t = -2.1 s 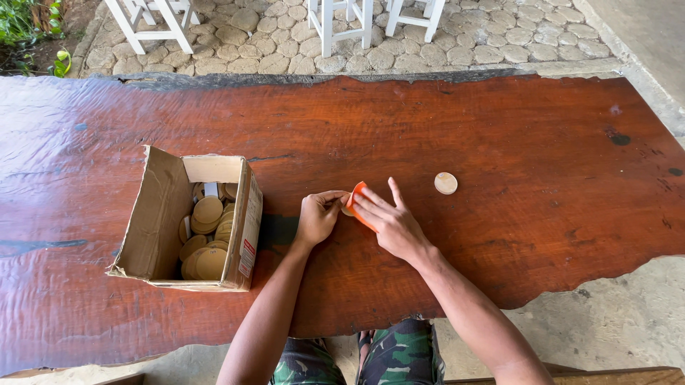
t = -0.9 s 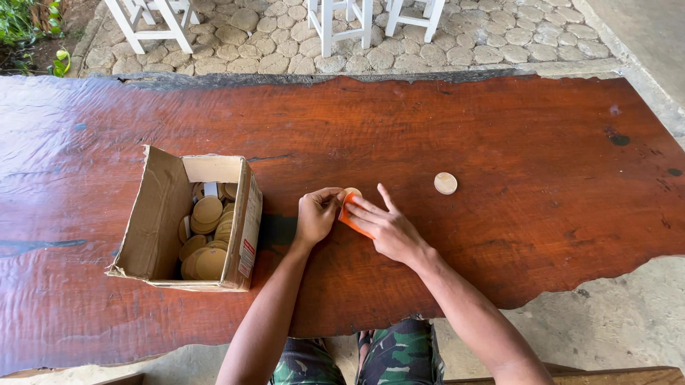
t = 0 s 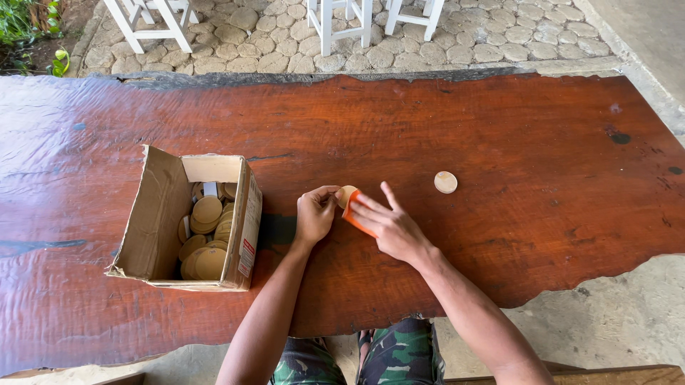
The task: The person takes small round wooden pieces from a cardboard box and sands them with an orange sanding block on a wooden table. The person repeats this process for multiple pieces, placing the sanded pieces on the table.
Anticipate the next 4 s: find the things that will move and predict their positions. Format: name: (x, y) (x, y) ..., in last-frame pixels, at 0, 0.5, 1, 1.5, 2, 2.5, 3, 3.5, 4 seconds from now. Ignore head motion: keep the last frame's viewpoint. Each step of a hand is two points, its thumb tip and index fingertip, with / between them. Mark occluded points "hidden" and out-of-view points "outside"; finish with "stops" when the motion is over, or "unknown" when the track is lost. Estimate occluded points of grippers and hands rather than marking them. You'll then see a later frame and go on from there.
orange sandpaper pad: (356, 213) (356, 211) (363, 204) (350, 218) (362, 201) (366, 211) (372, 216) (373, 210) (373, 210)
round wooden disc: (348, 197) (347, 195) (349, 195) (350, 195) (348, 193) (349, 192) (362, 208) (429, 179) (446, 179)
left hand: (341, 192)/(345, 191) (339, 191)/(344, 190) (341, 194)/(343, 193) (342, 195)/(344, 195) (339, 193)/(341, 193) (339, 189)/(342, 188) (358, 205)/(360, 203) (345, 190)/(348, 191) (345, 190)/(348, 190)
right hand: (374, 223)/(352, 216) (372, 220)/(351, 212) (379, 217)/(356, 200) (366, 227)/(343, 222) (377, 214)/(357, 199) (351, 231)/(359, 205) (354, 224)/(360, 192) (416, 189)/(436, 170) (431, 186)/(454, 173)

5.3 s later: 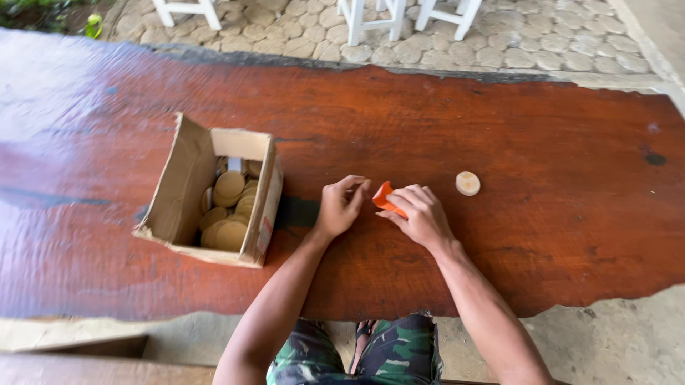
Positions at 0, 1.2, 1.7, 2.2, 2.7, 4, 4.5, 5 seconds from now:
orange sandpaper pad: (387, 200) (394, 205) (394, 205) (397, 201) (402, 198) (380, 199) stops
round wooden disc: (229, 185) hidden (252, 172) (370, 205) (378, 186) (373, 182) stops
left hand: (366, 184)/(370, 183) (229, 191)/(228, 186) (244, 178)/(253, 163) (362, 207)/(369, 199) (371, 185)/(371, 182) (366, 183)/(365, 186) stops
right hand: (379, 215)/(386, 198) (384, 200)/(381, 194) (384, 201)/(382, 194) (391, 199)/(388, 190) (398, 199)/(393, 185) (387, 207)/(373, 192) (397, 206)/(379, 184) (374, 206)/(374, 185)

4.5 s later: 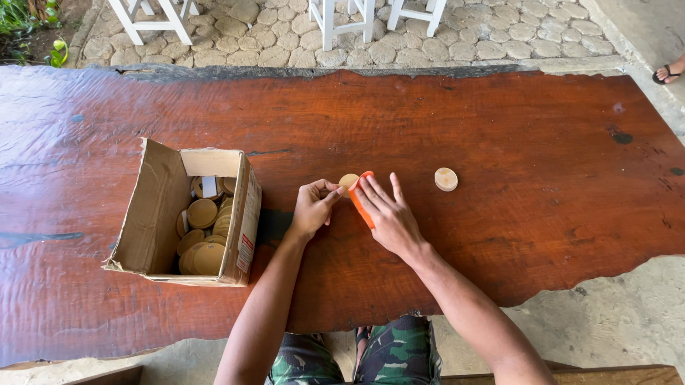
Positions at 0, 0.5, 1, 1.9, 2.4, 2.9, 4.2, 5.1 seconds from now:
right hand: (375, 211)/(355, 190) (352, 213)/(350, 192) (347, 225)/(343, 200) (351, 216)/(350, 193) stops

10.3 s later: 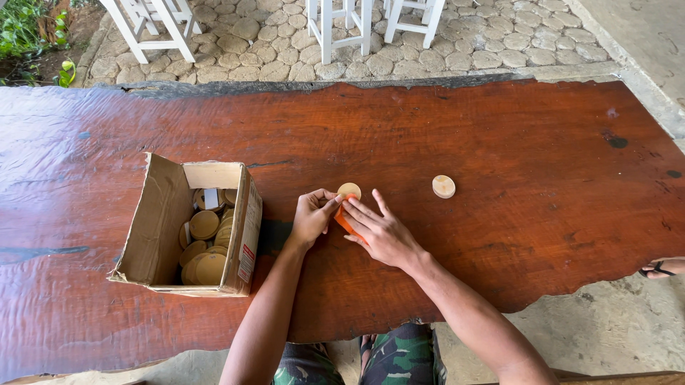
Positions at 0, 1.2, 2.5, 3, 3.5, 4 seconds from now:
orange sandpaper pad: (347, 218) (361, 203) (356, 208) (349, 217) (355, 208) (351, 214)
right hand: (343, 238)/(339, 213) (355, 220)/(357, 198) (350, 226)/(350, 203) (348, 237)/(346, 215) (351, 227)/(351, 205) (349, 233)/(346, 211)

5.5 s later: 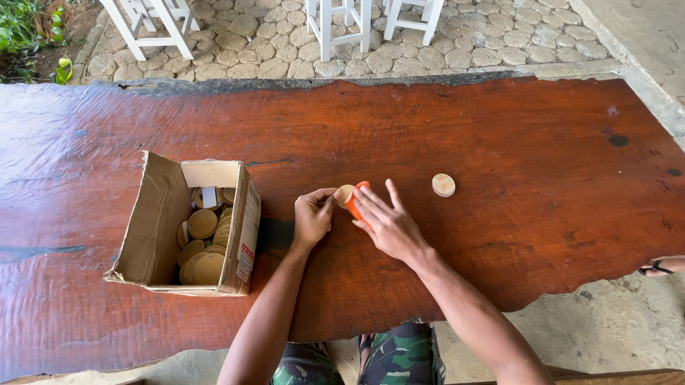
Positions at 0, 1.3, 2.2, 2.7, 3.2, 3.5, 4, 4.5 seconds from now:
orange sandpaper pad: (358, 203) (349, 216) (350, 216) (357, 203) (348, 219) (349, 217) (358, 203) (349, 217)
right hand: (353, 223)/(353, 201) (346, 235)/(346, 216) (347, 237)/(344, 217) (354, 220)/(352, 198) (346, 238)/(344, 220) (347, 237)/(345, 218) (355, 221)/(354, 199) (346, 236)/(343, 216)

